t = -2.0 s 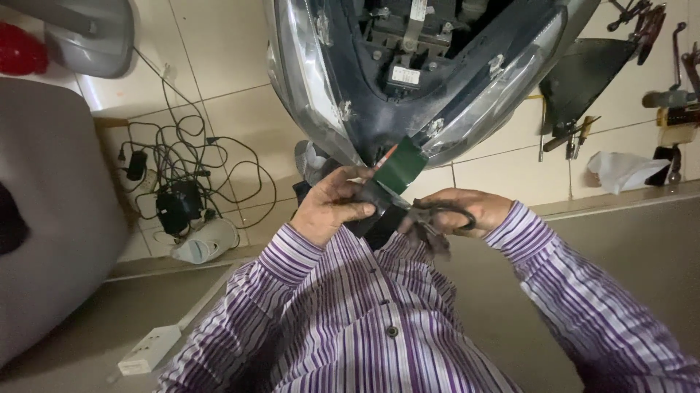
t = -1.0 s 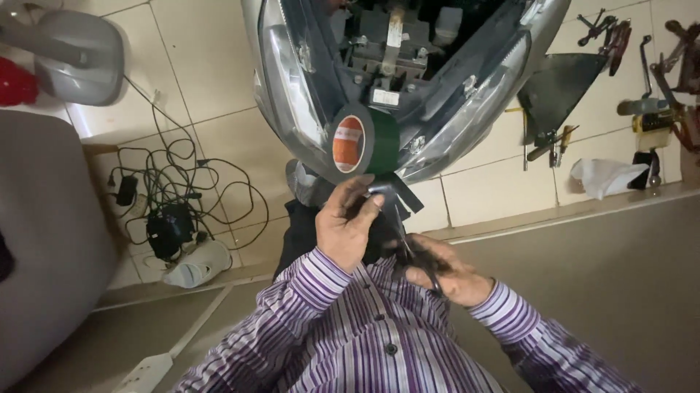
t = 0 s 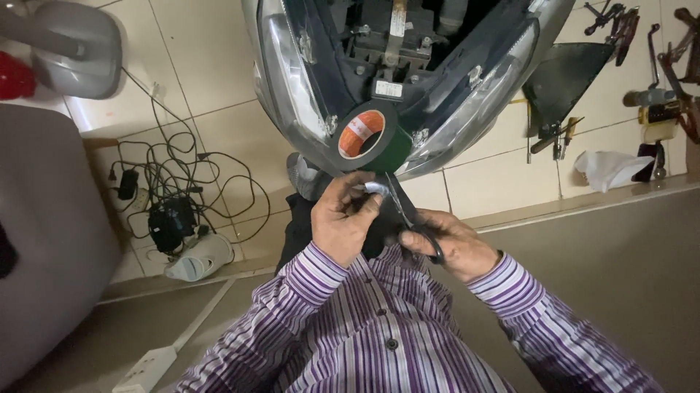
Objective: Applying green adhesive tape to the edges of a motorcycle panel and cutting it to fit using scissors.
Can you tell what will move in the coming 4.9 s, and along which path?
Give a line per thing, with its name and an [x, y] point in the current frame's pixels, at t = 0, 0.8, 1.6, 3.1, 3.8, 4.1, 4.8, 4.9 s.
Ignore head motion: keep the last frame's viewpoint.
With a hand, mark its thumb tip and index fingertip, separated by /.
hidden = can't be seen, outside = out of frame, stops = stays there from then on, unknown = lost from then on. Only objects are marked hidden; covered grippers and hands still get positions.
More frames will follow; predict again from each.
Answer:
black-handled scissors: [411, 223] [406, 226] [404, 232] [409, 241] [401, 235] [431, 226] [408, 267] [411, 260]
left hand: [377, 196]/[369, 172] [379, 198]/[369, 170] [373, 186]/[366, 179] [380, 190]/[366, 176] [373, 186]/[361, 175] [373, 184]/[359, 173] [365, 173]/[351, 164] [362, 174]/[349, 164]
right hand: [392, 240]/[384, 233] [376, 237]/[383, 230] [371, 247]/[379, 232] [429, 267]/[388, 258] [382, 266]/[384, 248] [418, 256]/[429, 217] [410, 303]/[405, 274] [409, 294]/[409, 261]

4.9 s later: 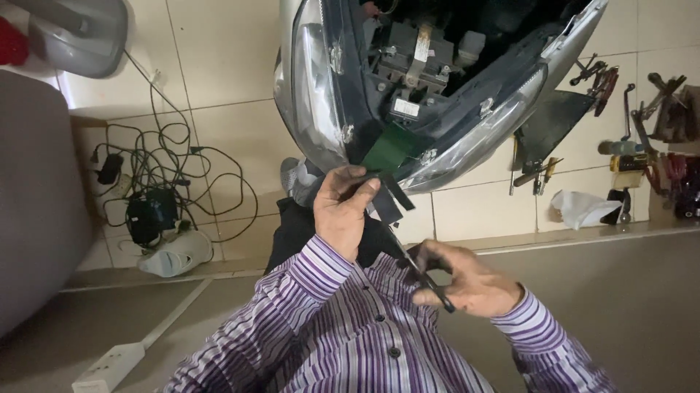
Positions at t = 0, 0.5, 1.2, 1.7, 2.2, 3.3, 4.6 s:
green tape roll: [390, 151] [395, 158] [394, 164] [390, 166] [392, 165] [402, 173] [402, 172]
black-handled scissors: [416, 270] [431, 203] [415, 202] [421, 202] [416, 201] [465, 301] [486, 262]
left hand: [378, 183]/[366, 173] [389, 195]/[377, 183] [396, 208]/[389, 195] [389, 207]/[380, 195] [396, 205]/[387, 192] [420, 218]/[406, 209] [420, 217]/[406, 208]
right hand: [412, 303]/[414, 272] [411, 218]/[439, 186] [412, 213]/[417, 186] [399, 222]/[416, 187] [411, 217]/[418, 194] [457, 323]/[441, 282] [478, 270]/[471, 237]

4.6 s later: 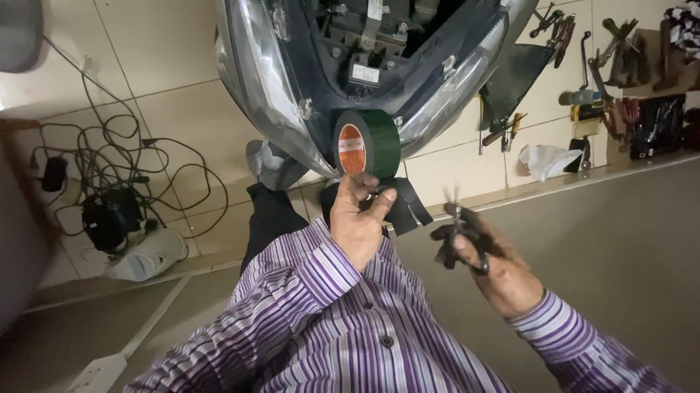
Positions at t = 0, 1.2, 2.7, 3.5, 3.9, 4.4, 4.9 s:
black-handled scissors: [459, 229] [448, 199] [431, 237] [426, 236] [422, 231] stops
left hand: [390, 191]/[375, 182] [392, 197]/[377, 189] [394, 198]/[378, 192] [392, 200]/[376, 193] [389, 200]/[374, 194] stops
right hand: [452, 239]/[443, 205] [445, 208]/[429, 186] [426, 259]/[415, 250] [419, 253]/[410, 254] [409, 251]/[402, 248] [405, 245]/[398, 234] [406, 244]/[400, 241]

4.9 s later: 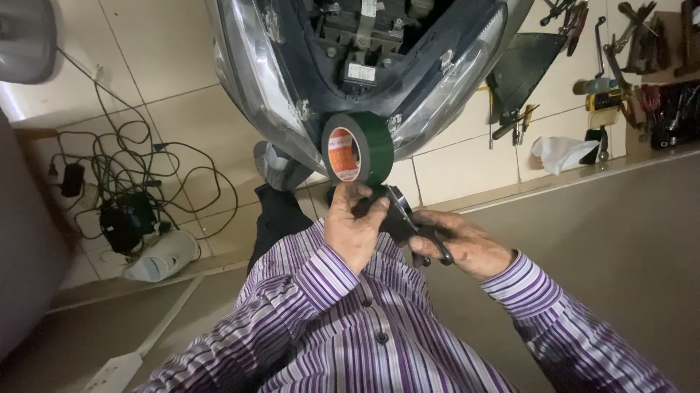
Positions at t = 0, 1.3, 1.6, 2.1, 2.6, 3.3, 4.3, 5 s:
black-handled scissors: [416, 227] [413, 226] [409, 224] [408, 222] [410, 225] [412, 221] [412, 228] [423, 250]
right hand: [402, 245]/[398, 241] [422, 240]/[418, 239] [395, 236]/[395, 236] [386, 238]/[390, 234] [394, 241]/[396, 231] [402, 235]/[399, 231] [391, 246]/[397, 234] [414, 283]/[401, 263]

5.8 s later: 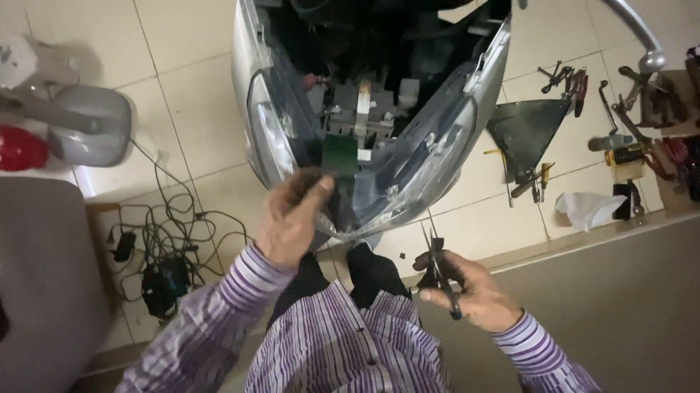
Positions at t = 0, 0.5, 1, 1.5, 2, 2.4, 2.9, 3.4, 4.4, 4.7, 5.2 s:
green tape roll: [340, 158] [352, 87] [340, 90] stops
black-handled scissors: [437, 271] [440, 271] [432, 257] [388, 276] [363, 305] [411, 289] [416, 191] [363, 239] [334, 222] [334, 193] [332, 187]
small cut piece of tape: [437, 246] [440, 243] [403, 254] [361, 266] [336, 291] [334, 257] [343, 241] [328, 245] [308, 222] [301, 197] [306, 253]
left hand: [329, 184]/[339, 178] [277, 53]/[290, 52] [347, 227]/[329, 215] [375, 268]/[379, 257] [360, 298]/[357, 288] [338, 270]/[337, 252] [356, 248]/[346, 228] [344, 244]/[345, 230] [322, 213]/[321, 212] [311, 192]/[306, 190] [316, 252]/[314, 243]
right hand: [423, 297]/[416, 271] [424, 292]/[419, 266] [446, 291]/[402, 259] [405, 306]/[377, 266] [370, 339]/[345, 313] [397, 327]/[396, 286] [398, 211]/[420, 203] [357, 259]/[368, 248] [337, 243]/[341, 215] [342, 213]/[342, 184] [341, 202]/[346, 182]

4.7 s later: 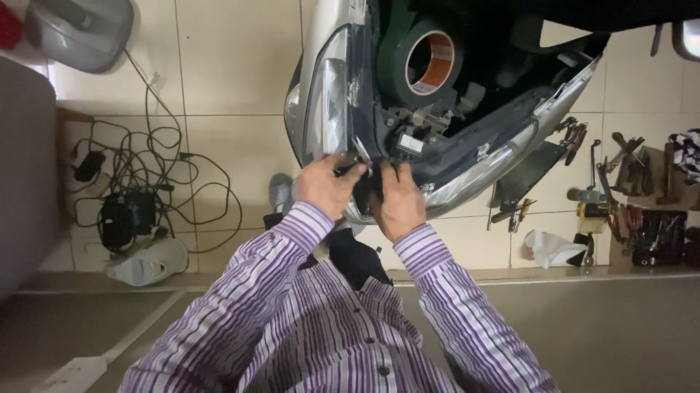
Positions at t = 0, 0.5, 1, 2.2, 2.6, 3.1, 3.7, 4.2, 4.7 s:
small cut piece of tape: [347, 168] [326, 225] [319, 235] [348, 234] [347, 231] [353, 223] stops
left hand: [361, 166]/[351, 162] [337, 226]/[334, 217] [330, 235]/[328, 226] [348, 236]/[349, 221] [345, 235]/[343, 225] [353, 215]/[352, 202] [352, 221]/[351, 206] [355, 219]/[357, 206] [361, 217]/[357, 210]
right hand: [374, 194]/[383, 166] [377, 184]/[388, 165] [396, 167]/[413, 148] [376, 226]/[374, 224] [361, 218]/[372, 216] [357, 219]/[363, 217] [355, 210]/[362, 213] [362, 229]/[373, 222] [449, 280]/[457, 281]

